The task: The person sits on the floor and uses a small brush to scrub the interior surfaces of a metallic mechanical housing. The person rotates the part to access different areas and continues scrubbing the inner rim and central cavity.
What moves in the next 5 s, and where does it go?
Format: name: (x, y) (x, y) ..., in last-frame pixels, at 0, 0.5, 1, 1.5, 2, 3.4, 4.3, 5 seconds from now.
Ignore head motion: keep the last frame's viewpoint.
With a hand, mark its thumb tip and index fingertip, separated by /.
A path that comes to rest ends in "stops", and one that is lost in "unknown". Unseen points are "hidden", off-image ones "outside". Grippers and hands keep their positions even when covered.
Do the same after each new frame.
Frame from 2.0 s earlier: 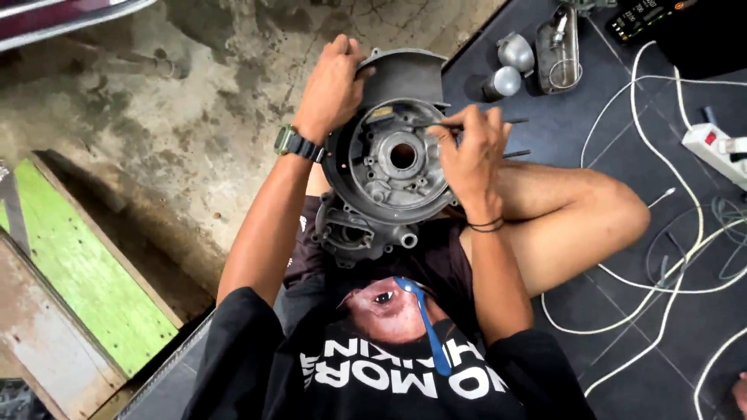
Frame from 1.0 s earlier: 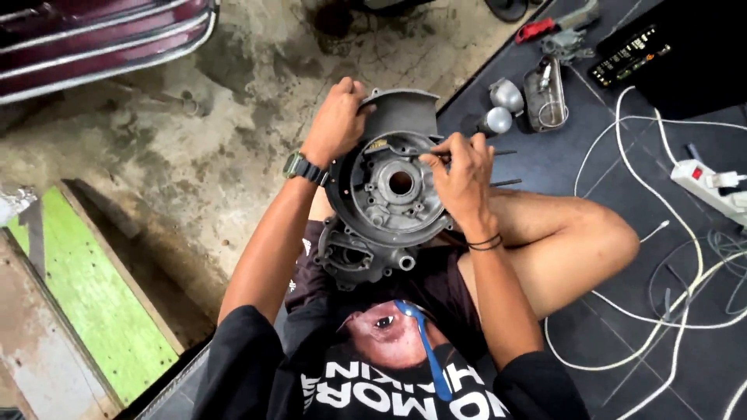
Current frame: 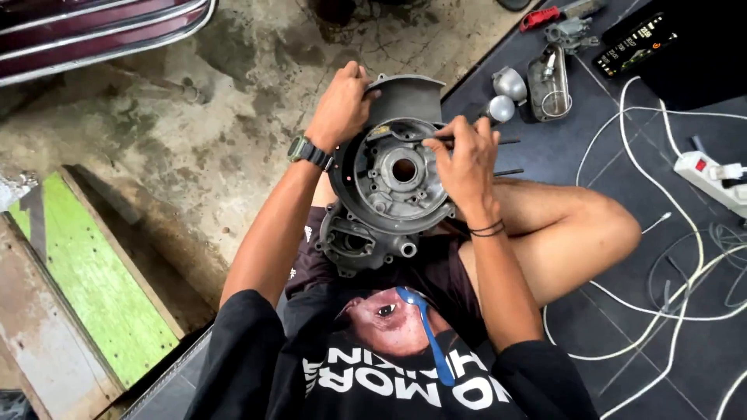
small dark-handled wire brush: (420, 139) (428, 133) (448, 137) (457, 132) (427, 130) (428, 125) (439, 131) (448, 142)
right hand: (422, 140)/(443, 140) (426, 142)/(449, 136) (440, 144)/(459, 140) (457, 130)/(474, 131) (429, 126)/(454, 122) (415, 128)/(451, 120) (432, 132)/(457, 131) (438, 144)/(460, 146)

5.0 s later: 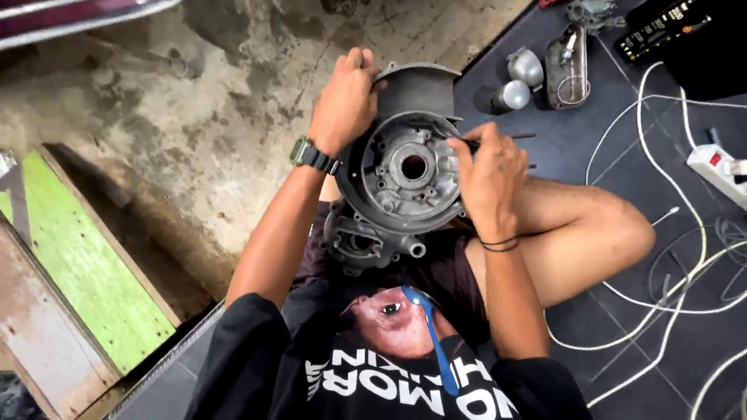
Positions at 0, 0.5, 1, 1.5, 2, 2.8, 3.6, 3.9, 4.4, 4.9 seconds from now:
small dark-handled wire brush: (458, 138) (452, 133) (449, 133) (440, 136) (457, 131) (447, 115) (442, 117) (435, 115) (434, 118) (437, 113)
right hand: (447, 140)/(471, 142) (443, 139)/(466, 143) (442, 141)/(470, 139) (428, 138)/(454, 141) (452, 137)/(474, 139) (434, 114)/(459, 111) (426, 120)/(448, 114) (410, 119)/(438, 115) (410, 122)/(443, 114) (416, 118)/(457, 106)

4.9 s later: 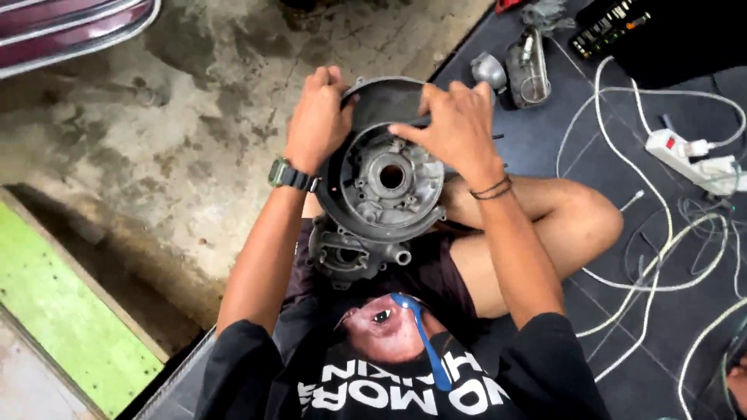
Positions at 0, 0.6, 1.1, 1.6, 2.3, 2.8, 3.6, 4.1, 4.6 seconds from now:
small dark-handled wire brush: (409, 124) (410, 123) (405, 126) (394, 145) (394, 134) (404, 126) (390, 145) (389, 149) (402, 137)
left hand: (353, 98)/(341, 104) (353, 98)/(339, 98) (359, 97)/(345, 99) (357, 96)/(346, 100) (355, 103)/(347, 75) (357, 102)/(350, 75) (361, 105)/(353, 94) stops
right hand: (388, 130)/(427, 115) (390, 127)/(429, 120) (383, 135)/(417, 121) (375, 154)/(405, 138) (377, 141)/(409, 127) (384, 136)/(419, 119) (370, 153)/(402, 138) (369, 158)/(402, 141) (382, 146)/(419, 130)

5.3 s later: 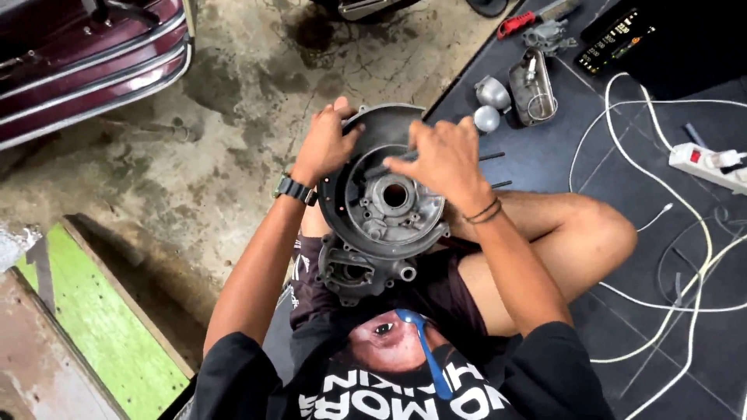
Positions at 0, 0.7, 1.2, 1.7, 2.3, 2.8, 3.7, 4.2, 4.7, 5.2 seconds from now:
small dark-handled wire brush: (398, 159) (403, 157) (387, 171) (401, 160) (389, 168) (384, 178) (385, 179) (395, 168) stops
left hand: (365, 131)/(364, 120) (360, 126)/(342, 98) (362, 127)/(343, 96) (361, 125)/(338, 103) (363, 126)/(339, 103) (362, 126)/(341, 103) (360, 126)/(340, 103) (365, 127)/(346, 112) (371, 124)/(356, 122) (369, 125)/(356, 124)
right hand: (384, 166)/(417, 151) (385, 167)/(418, 150) (376, 177)/(405, 158) (383, 169)/(418, 150) (377, 176)/(408, 158) (366, 186)/(396, 169) (370, 189)/(400, 169) (376, 174)/(412, 160) (377, 171)/(410, 159) (380, 171)/(412, 152)

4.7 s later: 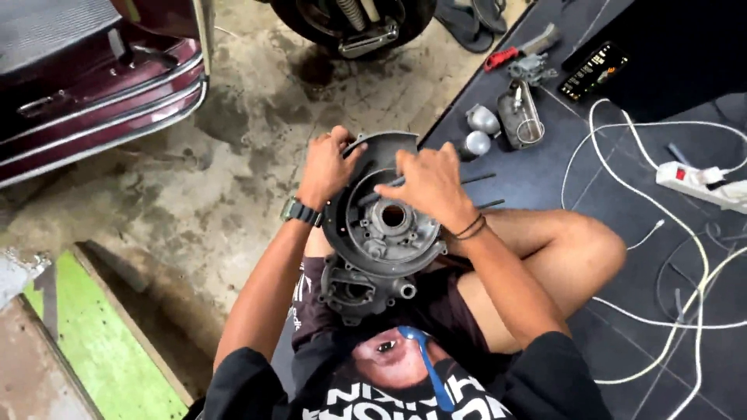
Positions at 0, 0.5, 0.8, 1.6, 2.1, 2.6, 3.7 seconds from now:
small dark-handled wire brush: (390, 184) (394, 181) (399, 182) (386, 197) (385, 200) (388, 195) (391, 203)
right hand: (375, 190)/(406, 178) (377, 190)/(407, 172) (382, 187)/(413, 176) (368, 204)/(396, 192) (369, 206)/(395, 195) (371, 204)/(400, 193) (376, 206)/(406, 196)

